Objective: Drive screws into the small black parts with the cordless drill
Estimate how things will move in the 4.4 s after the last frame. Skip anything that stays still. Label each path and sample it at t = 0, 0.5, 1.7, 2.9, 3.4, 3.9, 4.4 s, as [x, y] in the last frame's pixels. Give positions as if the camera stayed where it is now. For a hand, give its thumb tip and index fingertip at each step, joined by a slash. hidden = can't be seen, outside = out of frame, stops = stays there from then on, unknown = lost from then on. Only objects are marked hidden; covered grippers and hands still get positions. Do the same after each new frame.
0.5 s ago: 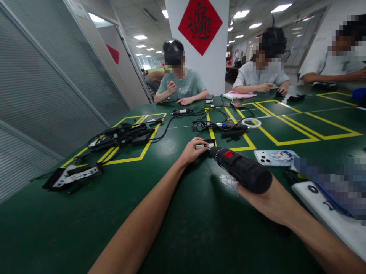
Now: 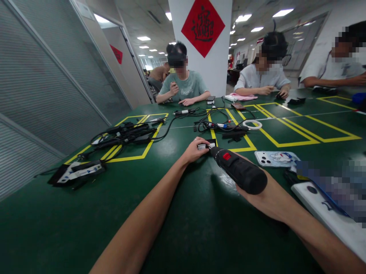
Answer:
black cordless drill: [243, 172] [241, 163] [239, 174] [248, 168] stops
right hand: [237, 181]/[232, 154] [236, 178]/[231, 148] [235, 187]/[230, 154] [239, 183]/[235, 177] [240, 183]/[236, 179] stops

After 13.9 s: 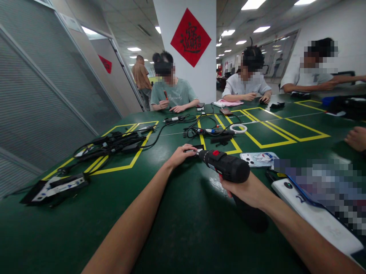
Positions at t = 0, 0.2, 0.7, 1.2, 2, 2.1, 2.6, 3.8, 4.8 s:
black cordless drill: [229, 167] [229, 168] [230, 167] [230, 167] [235, 168] [234, 167] [232, 169] [222, 180] [226, 177]
right hand: [224, 184]/[219, 179] [223, 183]/[218, 178] [223, 184]/[219, 178] [223, 184]/[219, 177] [225, 185]/[223, 185] [225, 186]/[223, 186] [223, 186]/[221, 187] [217, 192]/[212, 161] [220, 193]/[214, 180]

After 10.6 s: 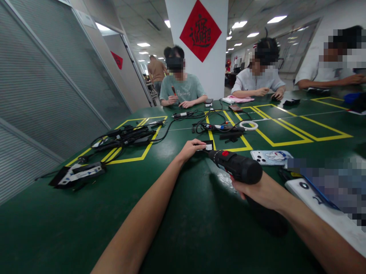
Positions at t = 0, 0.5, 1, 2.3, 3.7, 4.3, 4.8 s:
black cordless drill: [240, 167] [241, 168] [240, 168] [239, 168] [207, 194] [208, 194] [210, 197]
right hand: [235, 185]/[230, 178] [235, 184]/[230, 176] [235, 184]/[230, 178] [235, 184]/[227, 174] [199, 210]/[209, 166] [196, 210]/[208, 169] [224, 144]/[221, 145]

